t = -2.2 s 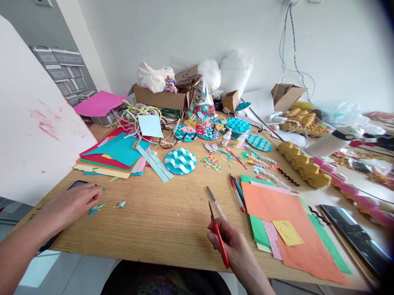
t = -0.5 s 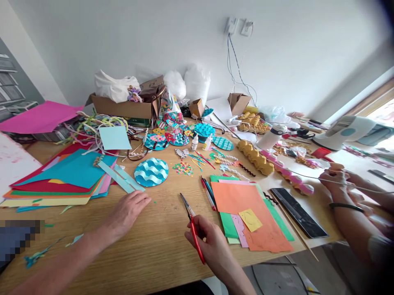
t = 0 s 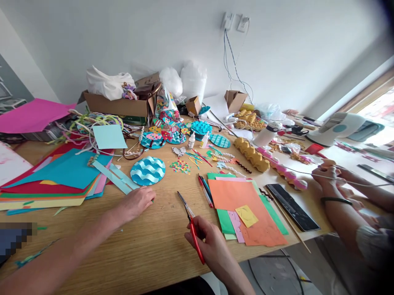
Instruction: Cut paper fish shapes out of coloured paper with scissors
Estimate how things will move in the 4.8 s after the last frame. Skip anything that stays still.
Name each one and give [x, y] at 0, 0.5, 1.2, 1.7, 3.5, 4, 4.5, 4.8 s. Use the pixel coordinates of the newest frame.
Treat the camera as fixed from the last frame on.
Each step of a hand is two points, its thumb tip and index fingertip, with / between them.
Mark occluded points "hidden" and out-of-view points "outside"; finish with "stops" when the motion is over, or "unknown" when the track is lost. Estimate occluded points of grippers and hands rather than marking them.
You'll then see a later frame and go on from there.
red-handled scissors: [193, 233] [193, 232] [194, 235] [193, 234] [169, 229] [153, 248] [172, 230] [174, 225]
left hand: [150, 199]/[153, 205] [151, 198]/[152, 204] [152, 199]/[153, 206] [173, 176]/[174, 171] [154, 211]/[160, 218] [58, 220]/[78, 218] [67, 214]/[75, 215] [141, 221]/[158, 220]
right hand: [188, 235]/[194, 238] [187, 235]/[193, 236] [189, 236]/[194, 237] [188, 237]/[193, 237] [168, 228]/[170, 222] [153, 251]/[155, 256] [178, 236]/[179, 233] [178, 228]/[178, 227]

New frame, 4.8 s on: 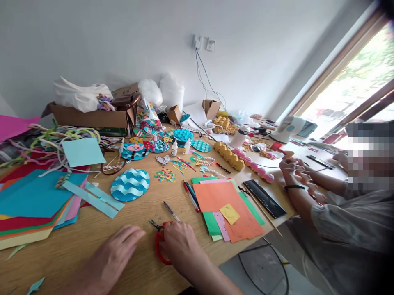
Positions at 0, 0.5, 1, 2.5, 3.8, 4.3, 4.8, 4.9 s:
left hand: [125, 241]/[144, 236] [115, 240]/[124, 234] [102, 237]/[112, 225] [143, 233]/[148, 220] [160, 241]/[167, 233] outside/[93, 265] outside/[51, 274] [46, 283]/[71, 266]
right hand: [166, 240]/[166, 239] [169, 236]/[167, 236] [172, 241]/[165, 236] [197, 239]/[192, 244] [229, 210]/[230, 205] [228, 209]/[227, 204] [228, 209]/[231, 209] [228, 209]/[230, 208]

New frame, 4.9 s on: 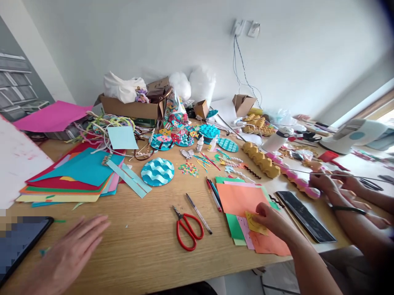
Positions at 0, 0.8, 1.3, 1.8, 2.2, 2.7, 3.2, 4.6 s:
red-handled scissors: [187, 226] [187, 226] [182, 225] [182, 222] [174, 199] [161, 196] [161, 192] [162, 193]
small yellow paper with fish outline: [256, 222] [179, 212] [147, 192] [143, 189] [139, 193] [140, 195] [141, 197] [150, 194]
left hand: [97, 235]/[112, 228] [176, 209]/[180, 206] [148, 193]/[149, 189] [143, 190]/[144, 186] [141, 195]/[139, 193] [142, 196]/[141, 195] [142, 199]/[139, 195] [154, 194]/[153, 192]
right hand: [255, 217]/[257, 216] [179, 201]/[184, 203] [187, 230]/[185, 229] [183, 234]/[185, 225] [164, 198]/[171, 198] [155, 193]/[161, 194] [153, 190]/[160, 191] [152, 192]/[163, 189]

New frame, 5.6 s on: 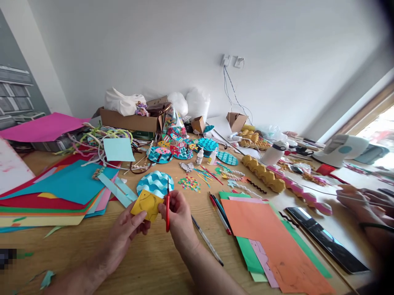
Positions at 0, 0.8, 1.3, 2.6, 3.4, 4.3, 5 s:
red-handled scissors: [167, 207] [179, 261] [180, 268] [181, 261] [181, 262] [180, 263] [180, 266]
small yellow paper with fish outline: [148, 205] [131, 209] [140, 215] [145, 216] [147, 216] [147, 217] [148, 220]
left hand: [150, 210]/[151, 207] [146, 216]/[150, 212] [152, 223]/[156, 222] [157, 225]/[160, 220] [160, 227]/[162, 225] [158, 225]/[161, 221] [160, 230]/[161, 226]
right hand: [157, 206]/[167, 203] [167, 254]/[174, 263] [164, 263]/[172, 275] [166, 260]/[173, 271] [167, 262]/[175, 271] [167, 261]/[178, 272] [168, 262]/[179, 273]

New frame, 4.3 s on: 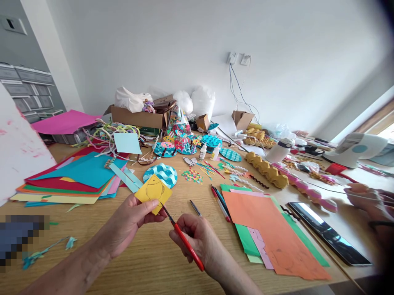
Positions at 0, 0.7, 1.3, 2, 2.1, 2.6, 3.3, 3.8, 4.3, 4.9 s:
red-handled scissors: [182, 235] [181, 238] [182, 239] [182, 239] [182, 239] [183, 241] [187, 246] [182, 249] stops
small yellow paper with fish outline: [153, 193] [154, 196] [157, 200] [158, 201] [158, 201] [159, 205] [157, 207] [162, 209] stops
left hand: [163, 199]/[165, 198] [165, 204]/[165, 202] [164, 202]/[167, 200] [164, 205]/[168, 201] [165, 204]/[169, 201] [161, 198]/[161, 200] [163, 201]/[162, 202] [167, 204]/[164, 200] [170, 206]/[167, 205] [172, 207]/[166, 205]
right hand: [170, 233]/[179, 242] [171, 233]/[180, 242] [171, 234]/[179, 243] [171, 236]/[180, 243] [171, 236]/[181, 244] [173, 241]/[183, 246] [177, 239]/[179, 250] [173, 236]/[173, 247] stops

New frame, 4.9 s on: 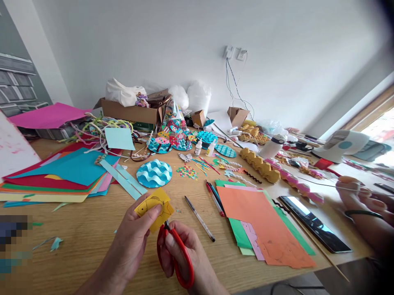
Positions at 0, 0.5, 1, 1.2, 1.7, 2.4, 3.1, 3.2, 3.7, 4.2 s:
red-handled scissors: [174, 248] [175, 246] [178, 246] [178, 248] [178, 249] [178, 252] [180, 256] [180, 256] [181, 260] [182, 264]
small yellow paper with fish outline: [155, 209] [156, 208] [157, 208] [157, 209] [156, 212] [154, 214] [153, 219] [154, 220] [153, 222] [152, 225]
left hand: [165, 203]/[159, 202] [167, 201]/[164, 199] [167, 204]/[163, 204] [167, 204]/[162, 206] [165, 205]/[161, 206] [163, 206]/[163, 203] [162, 212]/[162, 206] [162, 213]/[161, 204] [162, 217]/[166, 211] [162, 221]/[164, 216]
right hand: [166, 232]/[164, 246] [168, 230]/[164, 243] [166, 230]/[168, 244] [165, 232]/[168, 246] [163, 233]/[169, 248] [159, 239]/[171, 252] [161, 243]/[173, 256] [160, 244]/[174, 257] [162, 247]/[173, 259] [166, 249]/[178, 262]

